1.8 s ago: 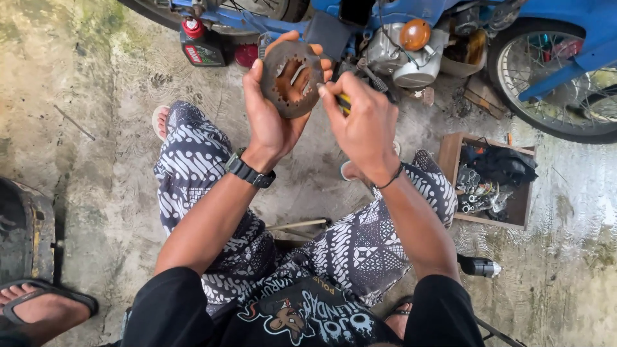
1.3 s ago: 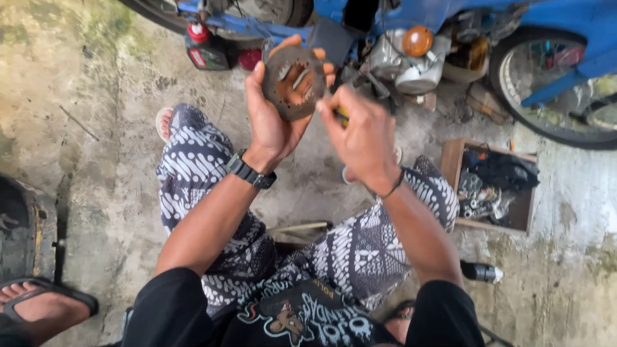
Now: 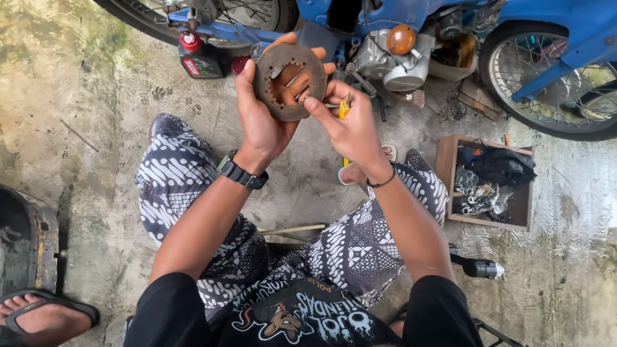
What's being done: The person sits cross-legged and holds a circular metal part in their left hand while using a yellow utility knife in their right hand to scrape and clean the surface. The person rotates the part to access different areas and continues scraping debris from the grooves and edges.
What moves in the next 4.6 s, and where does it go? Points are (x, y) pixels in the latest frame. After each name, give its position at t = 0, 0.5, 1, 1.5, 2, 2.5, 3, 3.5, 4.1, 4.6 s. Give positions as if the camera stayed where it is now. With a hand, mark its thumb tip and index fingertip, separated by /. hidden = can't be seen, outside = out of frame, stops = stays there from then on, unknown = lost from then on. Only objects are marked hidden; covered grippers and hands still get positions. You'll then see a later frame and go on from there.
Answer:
round toothed metal clutch plate: (290, 82) (337, 79) (338, 62) (302, 54) (275, 34) (288, 33) (298, 38) (286, 36) (283, 39) (283, 41)
yellow and black utility knife: (345, 123) (379, 131) (373, 125) (342, 131) (354, 82) (356, 70) (356, 69) (351, 64) (347, 70) (347, 78)
left hand: (252, 62)/(295, 40) (312, 47)/(360, 42) (303, 64)/(339, 42) (295, 53)/(309, 6) (227, 18)/outside (248, 20)/outside (260, 17)/outside (249, 16)/outside stops
right hand: (307, 100)/(316, 109) (363, 78)/(372, 116) (371, 64)/(347, 81) (321, 93)/(329, 115) (339, 77)/(346, 72) (325, 63)/(323, 56) (338, 66)/(345, 57) (325, 59)/(339, 46) (334, 69)/(343, 61) (332, 69)/(338, 68)

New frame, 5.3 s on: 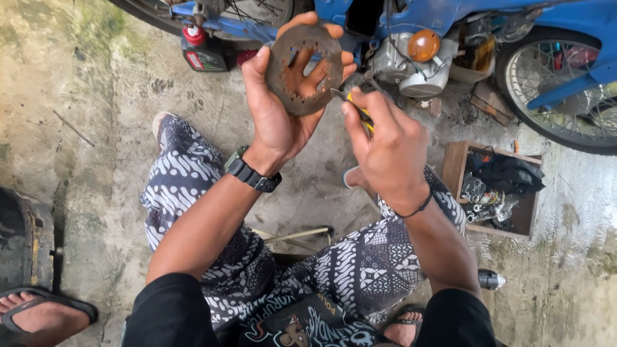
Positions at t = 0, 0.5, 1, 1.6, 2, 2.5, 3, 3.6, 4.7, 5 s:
round toothed metal clutch plate: (305, 69) (304, 74) (302, 70) (298, 73) (295, 74) (295, 75) (294, 75) stops
yellow and black utility knife: (363, 116) (363, 116) (358, 119) (359, 119) (352, 129) (353, 127) (353, 123) (335, 134) (330, 139) (324, 140)
left hand: (265, 50)/(313, 25) (265, 56)/(313, 27) (263, 50)/(312, 25) (257, 55)/(305, 26) (255, 54)/(303, 27) (254, 56)/(301, 26) (251, 58)/(299, 28) (257, 58)/(300, 29) (256, 62)/(299, 35) (258, 62)/(298, 36)
right hand: (348, 104)/(355, 103) (346, 103)/(354, 106) (344, 106)/(349, 109) (346, 106)/(352, 115) (335, 116)/(342, 117) (336, 113)/(343, 116) (338, 111)/(344, 114) (324, 126)/(329, 128) (317, 128)/(326, 135) (310, 135)/(319, 135)

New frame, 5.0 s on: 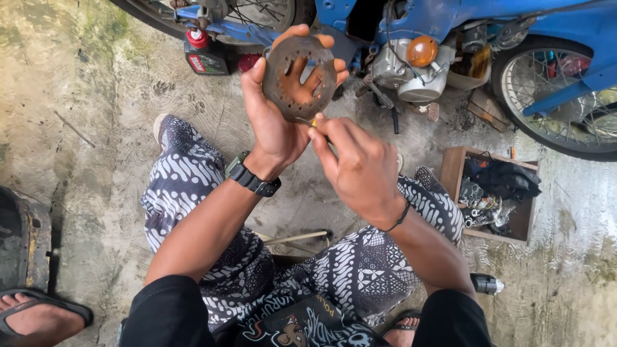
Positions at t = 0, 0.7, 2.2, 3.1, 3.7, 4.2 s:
round toothed metal clutch plate: (300, 78) (303, 80) (330, 95) (338, 109) stops
yellow and black utility knife: (327, 138) (331, 134) (333, 134) (357, 120) (362, 113) (366, 112)
left hand: (264, 60)/(304, 35) (269, 61)/(311, 37) (306, 75)/(354, 59) (312, 83)/(355, 83) (300, 72)/(364, 72) (292, 71)/(364, 79)
right hand: (314, 132)/(321, 133) (317, 127)/(326, 132) (322, 128)/(329, 130) (342, 107)/(349, 111) (348, 99)/(354, 98) (350, 96)/(356, 96)

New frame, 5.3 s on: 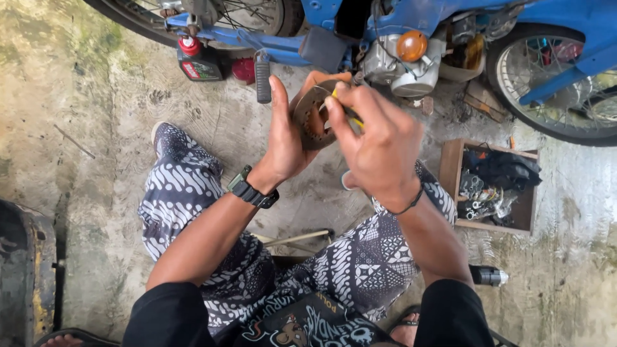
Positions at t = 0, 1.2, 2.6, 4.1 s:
yellow and black utility knife: (350, 113) (331, 127) (344, 123) (368, 110)
left hand: (273, 79)/(348, 85) (269, 79)/(350, 87) (272, 84)/(354, 90) (285, 81)/(332, 65)
right hand: (329, 99)/(340, 100) (315, 115)/(326, 123) (330, 108)/(337, 111) (346, 96)/(353, 93)

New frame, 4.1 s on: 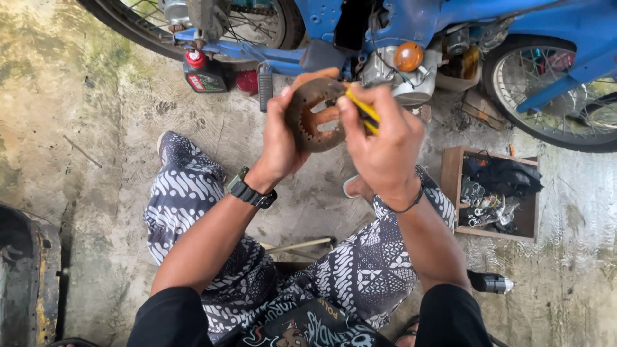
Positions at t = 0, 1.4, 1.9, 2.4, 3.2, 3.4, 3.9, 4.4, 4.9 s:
round toothed metal clutch plate: (317, 115) (325, 104) (322, 109) (321, 112) (324, 117) (324, 119) (321, 118) stops
yellow and black utility knife: (365, 113) (386, 108) (370, 118) (361, 116) (349, 128) (356, 121) (352, 121) (342, 130) (342, 130)
left hand: (287, 87)/(331, 72) (293, 93)/(336, 63) (292, 99)/(333, 69) (293, 98)/(333, 73) (297, 102)/(337, 80) (297, 104)/(337, 83) (292, 106)/(332, 79) (289, 106)/(325, 79) (286, 109)/(322, 80)
right hand: (344, 100)/(351, 97) (374, 107)/(381, 91) (364, 118)/(361, 90) (358, 118)/(358, 87) (342, 131)/(345, 105) (355, 122)/(354, 99) (346, 126)/(348, 102) (336, 131)/(335, 107) (336, 130)/(338, 107)

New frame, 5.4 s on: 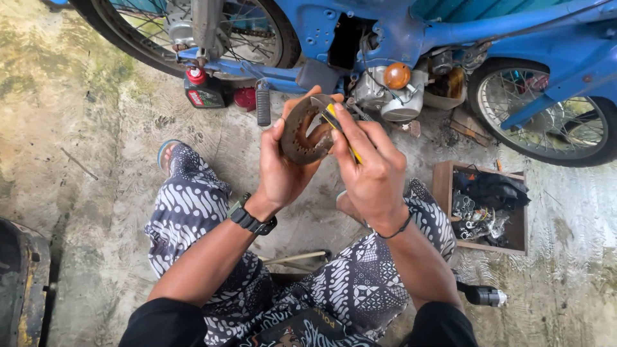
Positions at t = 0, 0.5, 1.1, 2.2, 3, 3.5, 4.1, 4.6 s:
yellow and black utility knife: (344, 133) (345, 131) (327, 144) (331, 138) (330, 139) (329, 140) (334, 136) (335, 135)
right hand: (339, 134)/(338, 107) (340, 131)/(338, 105) (322, 147)/(317, 122) (324, 138)/(322, 117) (322, 144)/(320, 122) (323, 145)/(319, 123) (331, 140)/(326, 115) (327, 138)/(325, 114)

